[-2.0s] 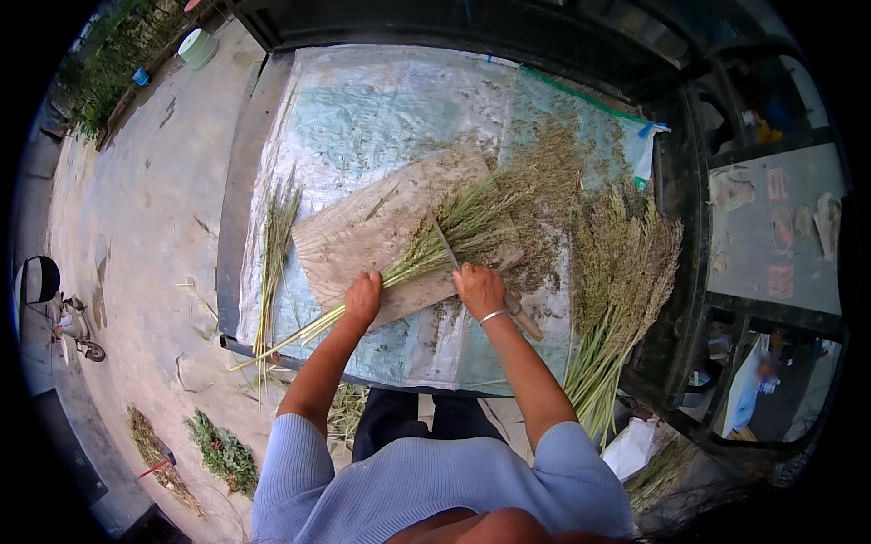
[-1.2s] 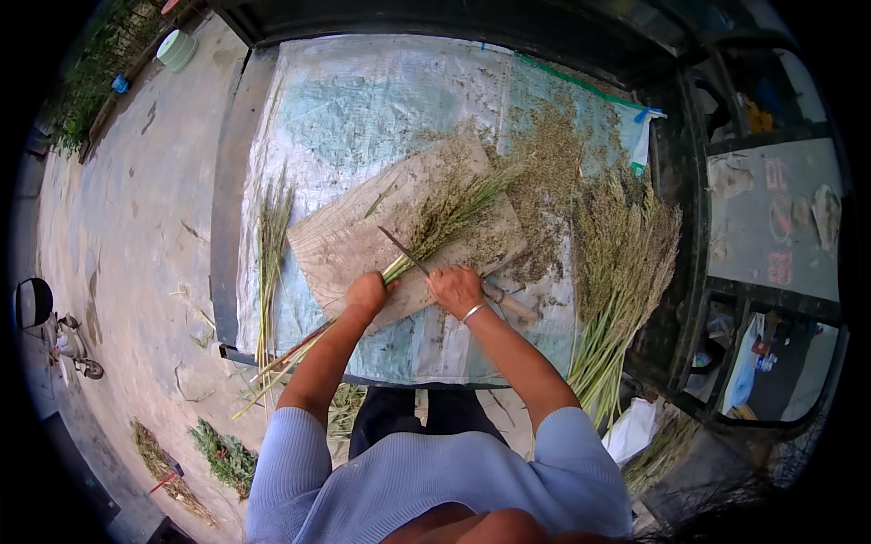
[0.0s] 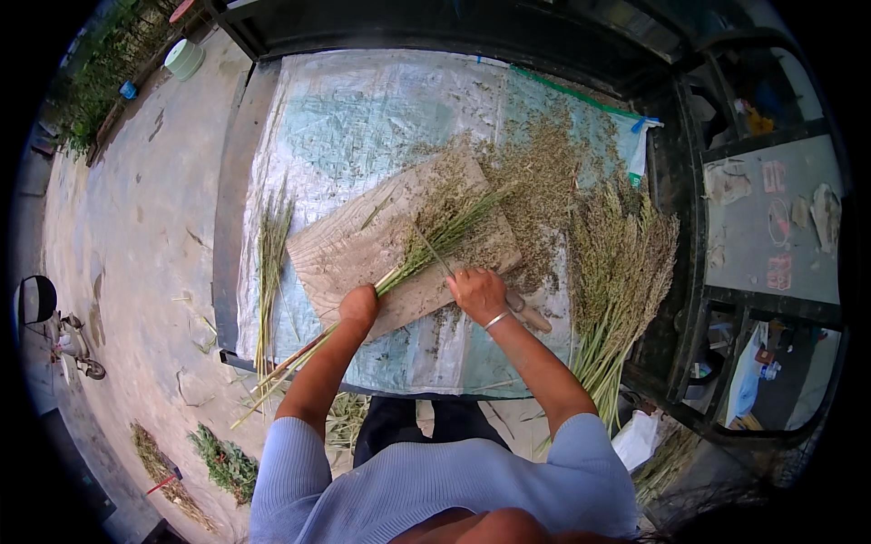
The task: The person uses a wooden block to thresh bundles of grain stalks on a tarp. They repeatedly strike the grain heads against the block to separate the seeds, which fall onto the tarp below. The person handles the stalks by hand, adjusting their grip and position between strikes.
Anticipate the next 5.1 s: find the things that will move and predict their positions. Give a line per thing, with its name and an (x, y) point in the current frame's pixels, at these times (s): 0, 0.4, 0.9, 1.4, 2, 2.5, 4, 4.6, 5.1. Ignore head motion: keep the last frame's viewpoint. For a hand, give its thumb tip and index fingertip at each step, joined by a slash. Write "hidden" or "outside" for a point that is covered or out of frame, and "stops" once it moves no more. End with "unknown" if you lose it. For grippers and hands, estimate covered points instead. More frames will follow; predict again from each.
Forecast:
bundle of green grain stalks: (406, 268) (398, 273) (389, 274) (393, 267) (403, 270) (402, 271) (394, 270) (380, 308) (378, 309)
long knife with wooden handle: (444, 265) (495, 238) (424, 275) (425, 275) (430, 272) (523, 211) (422, 283) (479, 233) (506, 233)
left hand: (380, 296)/(372, 297) (365, 292)/(363, 295) (355, 292)/(353, 294) (362, 284)/(360, 286) (396, 297)/(381, 301) (392, 293)/(375, 297) (379, 295)/(365, 295) (366, 336)/(349, 338) (369, 344)/(362, 341)
right hand: (450, 281)/(463, 280) (499, 254)/(510, 258) (428, 287)/(438, 287) (431, 282)/(444, 282) (437, 292)/(447, 290) (520, 226)/(531, 234) (437, 287)/(449, 285) (484, 248)/(496, 251) (498, 249)/(508, 254)

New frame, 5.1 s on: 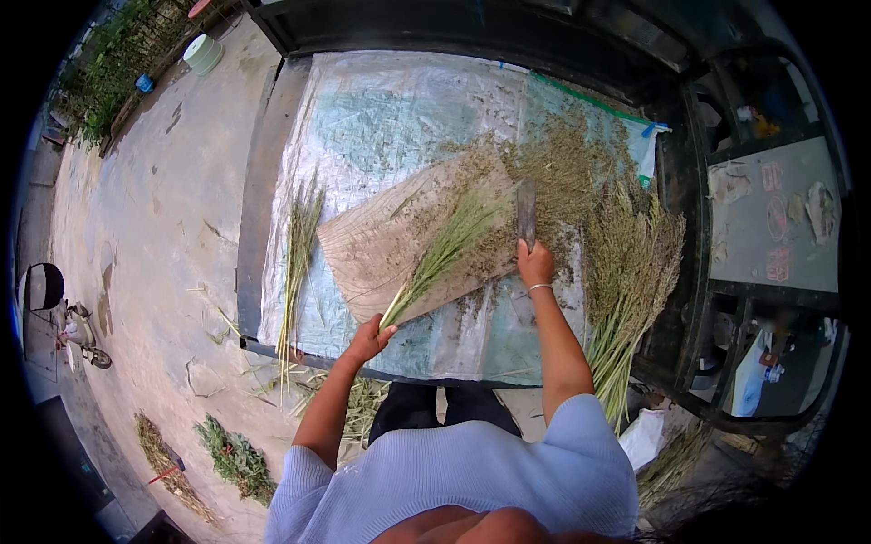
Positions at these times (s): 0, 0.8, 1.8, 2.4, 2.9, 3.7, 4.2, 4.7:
bundle of green grain stalks: (406, 295) (438, 282) (436, 269) (452, 272) (449, 267) (441, 269) (426, 267) (424, 265)
long knife with wooden handle: (527, 227) (494, 307) (494, 316) (475, 292) (473, 294) (467, 280) (494, 241) (472, 268)
left hand: (396, 328)/(388, 326) (428, 303)/(425, 312) (440, 299)/(433, 305) (432, 287)/(440, 301) (427, 284)/(435, 299) (435, 297)/(422, 304) (420, 289)/(408, 295) (413, 289)/(403, 292)
right hand: (520, 241)/(528, 247) (491, 323)/(502, 327) (491, 331)/(499, 334) (478, 309)/(488, 306) (477, 310)/(485, 305) (470, 290)/(480, 288) (494, 256)/(507, 259) (480, 275)/(490, 278)

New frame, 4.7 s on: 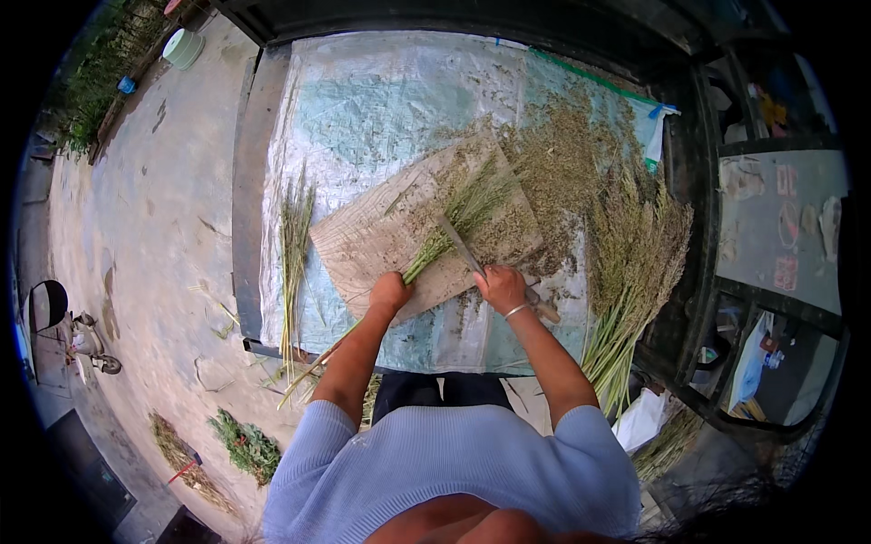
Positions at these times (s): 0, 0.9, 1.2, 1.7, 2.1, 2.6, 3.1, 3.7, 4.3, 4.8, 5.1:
long knife with wooden handle: (472, 262) (484, 246) (514, 194) (508, 207) (450, 266) (446, 287) (460, 282) (484, 247) (463, 284) (458, 285) (516, 242)
left hand: (411, 284)/(402, 286) (416, 286)/(402, 296) (420, 287)/(398, 295) (414, 286)/(397, 297) (421, 288)/(425, 293) (414, 291)/(412, 298) (407, 283)/(412, 297) (401, 280)/(395, 296) (413, 292)/(409, 299) stops
right hand: (480, 271)/(491, 272) (483, 257)/(492, 256) (507, 215)/(519, 222) (500, 231)/(512, 235) (456, 278)/(470, 275) (452, 297)/(463, 292) (469, 286)/(484, 288) (488, 259)/(500, 261) (470, 300)/(483, 297) (468, 299)/(480, 297) (506, 262)/(518, 266)

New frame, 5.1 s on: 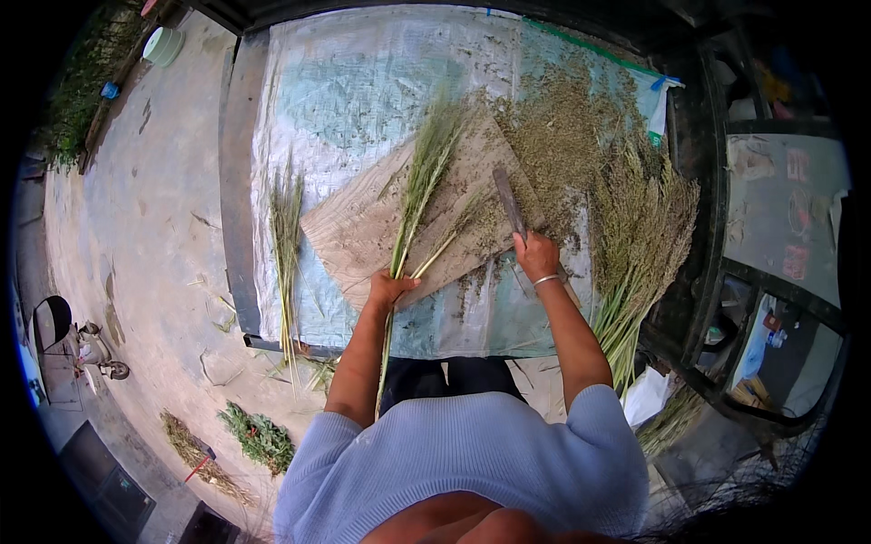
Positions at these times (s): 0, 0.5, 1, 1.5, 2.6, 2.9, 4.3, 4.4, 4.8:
bundle of green grain stalks: (404, 241) (407, 240) (437, 233) (439, 233) (416, 237) (416, 237) (408, 237) (408, 237) (427, 237)
long knife with wooden handle: (517, 222) (487, 251) (486, 272) (492, 258) (518, 221) (499, 242) (502, 232) (476, 264) (472, 252)
left hand: (419, 281)/(409, 279) (421, 280)/(414, 279) (441, 265)/(440, 263) (434, 268)/(433, 266) (426, 275)/(420, 277) (425, 273)/(419, 276) (415, 271)/(410, 286) (415, 269)/(411, 284) (414, 264)/(423, 284)
right hand: (508, 243)/(520, 247) (493, 267)/(506, 266) (486, 288)/(498, 288) (495, 272)/(508, 273) (517, 241)/(528, 246) (503, 257)/(515, 258) (508, 245)/(519, 248) (492, 263)/(504, 263) (480, 260)/(491, 258)

